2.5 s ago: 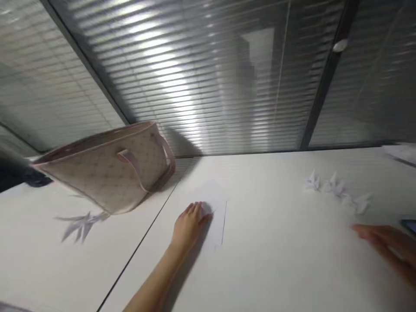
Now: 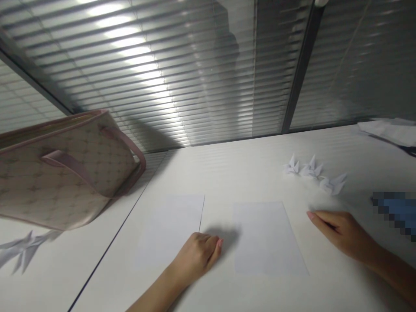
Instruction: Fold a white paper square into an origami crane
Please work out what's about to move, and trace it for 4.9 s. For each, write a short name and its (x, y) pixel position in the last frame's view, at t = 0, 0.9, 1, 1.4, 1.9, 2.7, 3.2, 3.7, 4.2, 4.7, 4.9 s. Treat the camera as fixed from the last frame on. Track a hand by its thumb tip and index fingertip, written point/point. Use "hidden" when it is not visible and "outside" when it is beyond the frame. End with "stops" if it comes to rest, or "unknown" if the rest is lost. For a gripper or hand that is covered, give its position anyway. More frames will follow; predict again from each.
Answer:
white paper square: (265, 237) (265, 237) (265, 237) (269, 242) (267, 245) (268, 250) (267, 258) (267, 241) (266, 243) (258, 254) (259, 252)
left hand: (221, 241)/(216, 258) (242, 260)/(249, 227) (243, 263)/(250, 229) (248, 272)/(250, 227) (250, 285)/(246, 230) (239, 260)/(252, 238) (257, 291)/(253, 232) (237, 262)/(255, 246) (241, 270)/(261, 245) (237, 276)/(251, 239) (241, 275)/(258, 247)
right hand: (308, 217)/(333, 231) (291, 260)/(271, 223) (291, 261)/(272, 224) (297, 269)/(275, 226) (294, 270)/(274, 222) (302, 284)/(277, 239) (290, 276)/(266, 228) (298, 253)/(287, 247) (280, 235)/(279, 220) (258, 235)/(256, 227) (253, 233)/(254, 232)

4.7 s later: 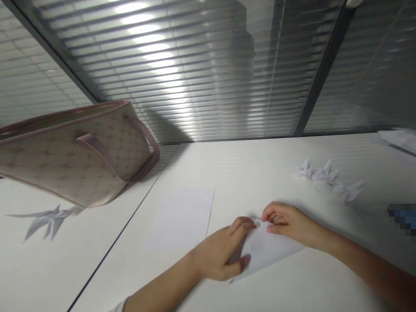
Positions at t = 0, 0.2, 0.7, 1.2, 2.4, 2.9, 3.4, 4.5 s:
white paper square: (265, 248) (266, 246) (271, 255) (272, 261) (275, 265) (275, 265) (276, 264) (280, 260)
left hand: (245, 264)/(260, 232) (249, 264)/(266, 241) (254, 272)/(268, 243) (259, 276)/(270, 245) (258, 285)/(271, 243) (263, 287)/(273, 243) (267, 284)/(275, 237) (273, 276)/(285, 240)
right hand: (266, 230)/(265, 222) (262, 227)/(262, 226) (266, 227)/(262, 227) (272, 229)/(275, 233) (276, 228)/(275, 232) (276, 228)/(275, 232) (276, 227)/(276, 233) (295, 230)/(300, 235)

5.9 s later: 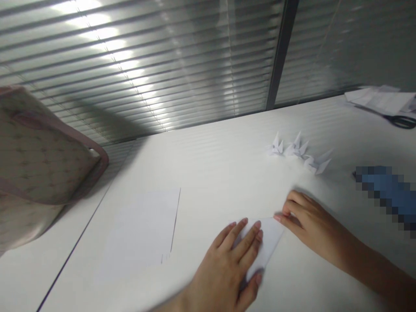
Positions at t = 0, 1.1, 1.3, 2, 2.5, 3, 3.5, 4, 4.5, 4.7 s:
white paper square: (261, 248) (262, 248) (262, 248) (271, 264) (265, 276) (256, 280) (259, 286) stops
left hand: (254, 276)/(264, 240) (257, 278)/(265, 240) (259, 279)/(265, 242) (287, 293)/(276, 237) (266, 257)/(262, 227) (265, 240)/(245, 254) (268, 246)/(251, 257) (268, 246)/(255, 256) stops
right hand: (277, 214)/(286, 221) (276, 214)/(287, 221) (276, 214)/(288, 222) (276, 215)/(280, 207) (267, 214)/(269, 206) (254, 215)/(256, 222) (257, 216)/(257, 219) (264, 206)/(257, 212) stops

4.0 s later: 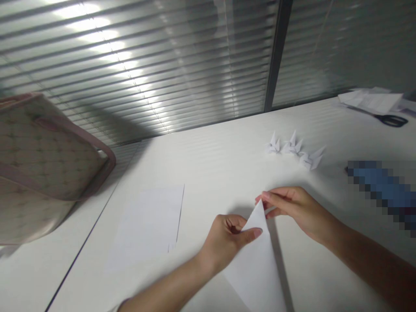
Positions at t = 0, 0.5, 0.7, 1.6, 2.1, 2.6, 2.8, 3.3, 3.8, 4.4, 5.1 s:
white paper square: (257, 264) (256, 264) (256, 264) (256, 266) (254, 264) (253, 263) (253, 262) (252, 260) (255, 259) (260, 231) (254, 215)
left hand: (265, 231)/(254, 243) (265, 230)/(253, 242) (266, 230)/(254, 243) (267, 232)/(253, 244) (265, 228)/(252, 242) (265, 227)/(252, 242) (265, 228)/(249, 242) (261, 224)/(250, 238) (259, 222)/(253, 233) (256, 218)/(251, 224) (239, 203)/(239, 218)
right hand: (261, 195)/(255, 203) (261, 196)/(259, 201) (262, 196)/(258, 202) (259, 203)/(258, 209) (260, 201)/(258, 207) (258, 210)/(264, 219) (257, 217)/(262, 223) (255, 225)/(265, 230) (258, 218)/(268, 224) (261, 200)/(256, 199) (265, 192)/(260, 189)

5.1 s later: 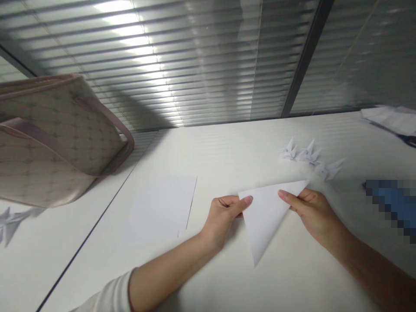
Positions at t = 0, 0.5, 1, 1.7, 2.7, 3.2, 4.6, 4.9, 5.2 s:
white paper square: (265, 213) (267, 213) (267, 211) (263, 206) (267, 221) (273, 253) (278, 261) (277, 272) (277, 266)
left hand: (253, 198)/(250, 213) (255, 198)/(251, 214) (253, 197)/(247, 213) (249, 194)/(245, 209) (252, 211)/(254, 218) (279, 226)/(268, 238) (282, 235)/(250, 242) (288, 243)/(262, 253) (285, 238)/(260, 250)
right hand: (278, 193)/(272, 190) (279, 192)/(273, 191) (277, 193)/(271, 200) (270, 204)/(261, 207) (283, 212)/(283, 210) (269, 208)/(269, 210) (275, 206)/(273, 207) (283, 199)/(278, 205) (285, 195)/(273, 198)

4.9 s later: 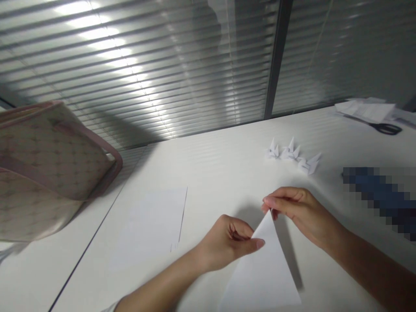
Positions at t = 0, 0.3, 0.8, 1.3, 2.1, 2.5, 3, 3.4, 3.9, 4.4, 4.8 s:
white paper square: (263, 274) (263, 268) (259, 268) (257, 266) (256, 265) (261, 239) (260, 243) (260, 246) (258, 236) (252, 228) (258, 237)
left hand: (272, 244)/(251, 257) (269, 239)/(248, 254) (266, 237)/(252, 249) (266, 239)/(240, 247) (264, 237)/(240, 245) (261, 228)/(253, 244) (258, 229)/(232, 240) (256, 234)/(234, 249) (249, 229)/(235, 244) (240, 221)/(232, 234) (258, 248)/(247, 248)
right hand: (264, 201)/(262, 207) (266, 196)/(258, 201) (261, 202)/(256, 209) (254, 212)/(259, 221) (251, 217)/(256, 224) (262, 197)/(263, 203) (255, 220)/(250, 224) (258, 217)/(262, 229) (283, 192)/(285, 201) (292, 171)/(280, 187) (263, 198)/(266, 208)

